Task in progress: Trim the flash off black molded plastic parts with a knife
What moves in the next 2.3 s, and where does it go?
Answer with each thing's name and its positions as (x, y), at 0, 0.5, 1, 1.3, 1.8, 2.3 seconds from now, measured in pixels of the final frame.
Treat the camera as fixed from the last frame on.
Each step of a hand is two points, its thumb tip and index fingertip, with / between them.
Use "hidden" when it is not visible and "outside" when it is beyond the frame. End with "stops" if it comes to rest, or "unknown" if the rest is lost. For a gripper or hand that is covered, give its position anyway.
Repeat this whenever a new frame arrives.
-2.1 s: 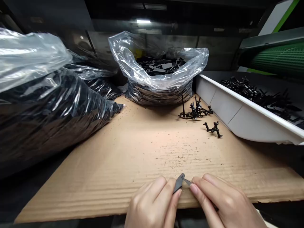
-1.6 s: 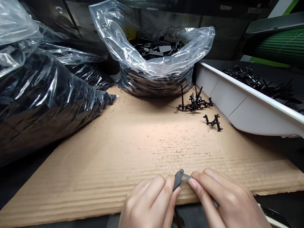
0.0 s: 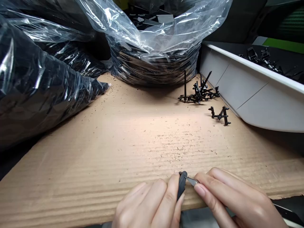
trimming knife: (193, 182) (192, 180) (191, 178) (195, 167) (273, 195) (276, 188)
flat tapered black plastic lever: hidden hidden hidden (181, 183) (173, 181) (189, 184)

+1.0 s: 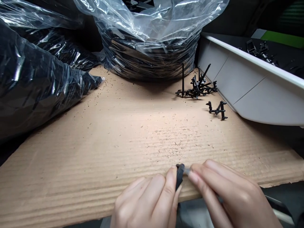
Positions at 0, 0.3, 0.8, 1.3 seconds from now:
trimming knife: (188, 172) (192, 161) (267, 186) (269, 178)
flat tapered black plastic lever: hidden (179, 176) (171, 175) (187, 179)
right hand: (197, 176)/(193, 186) (198, 170)/(197, 183) (230, 178)/(215, 188) (259, 161)/(239, 151)

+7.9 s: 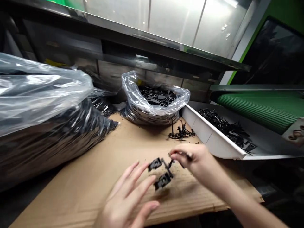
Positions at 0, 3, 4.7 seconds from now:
trimming knife: (187, 156) hidden (186, 195)
black plastic sprue runner: (168, 167) (191, 151) (191, 151)
chunky black plastic latch housing: (163, 181) (171, 186) (176, 197)
chunky black plastic latch housing: (155, 165) (147, 182) (147, 182)

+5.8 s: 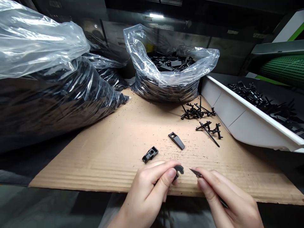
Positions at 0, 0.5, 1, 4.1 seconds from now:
trimming knife: (199, 175) (191, 178) (191, 175) (187, 166)
chunky black plastic latch housing: (150, 155) (150, 155) (150, 155) (168, 178)
left hand: (175, 170)/(184, 174) (176, 168)/(185, 179) (175, 168)/(180, 184) (170, 183)/(177, 178)
right hand: (200, 186)/(192, 175) (196, 187)/(187, 179) (196, 185)/(188, 180) (195, 180)/(187, 171)

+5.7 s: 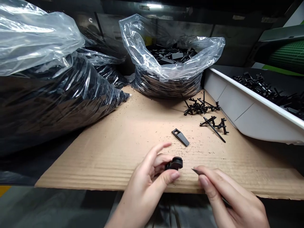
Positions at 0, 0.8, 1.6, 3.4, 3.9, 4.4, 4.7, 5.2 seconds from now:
trimming knife: hidden (187, 170) (191, 171) hidden (188, 141) (214, 168) (183, 161) (181, 161)
chunky black plastic latch housing: (174, 165) (174, 169) (176, 172) hidden hidden hidden hidden hidden
flat tapered black plastic lever: (181, 137) (181, 137) (181, 137) (181, 137) (180, 137) (168, 153) (172, 160) (173, 159)
left hand: (173, 166)/(173, 152) (175, 172)/(184, 167) (167, 172)/(182, 169) unknown

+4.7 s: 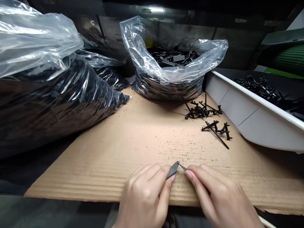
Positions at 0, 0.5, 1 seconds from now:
trimming knife: (185, 169) (183, 170) (203, 171)
left hand: (168, 178)/(173, 183) (168, 180)/(173, 184) (170, 175)/(173, 169)
right hand: (191, 175)/(185, 177) (189, 173)/(188, 183) (199, 176)/(192, 165)

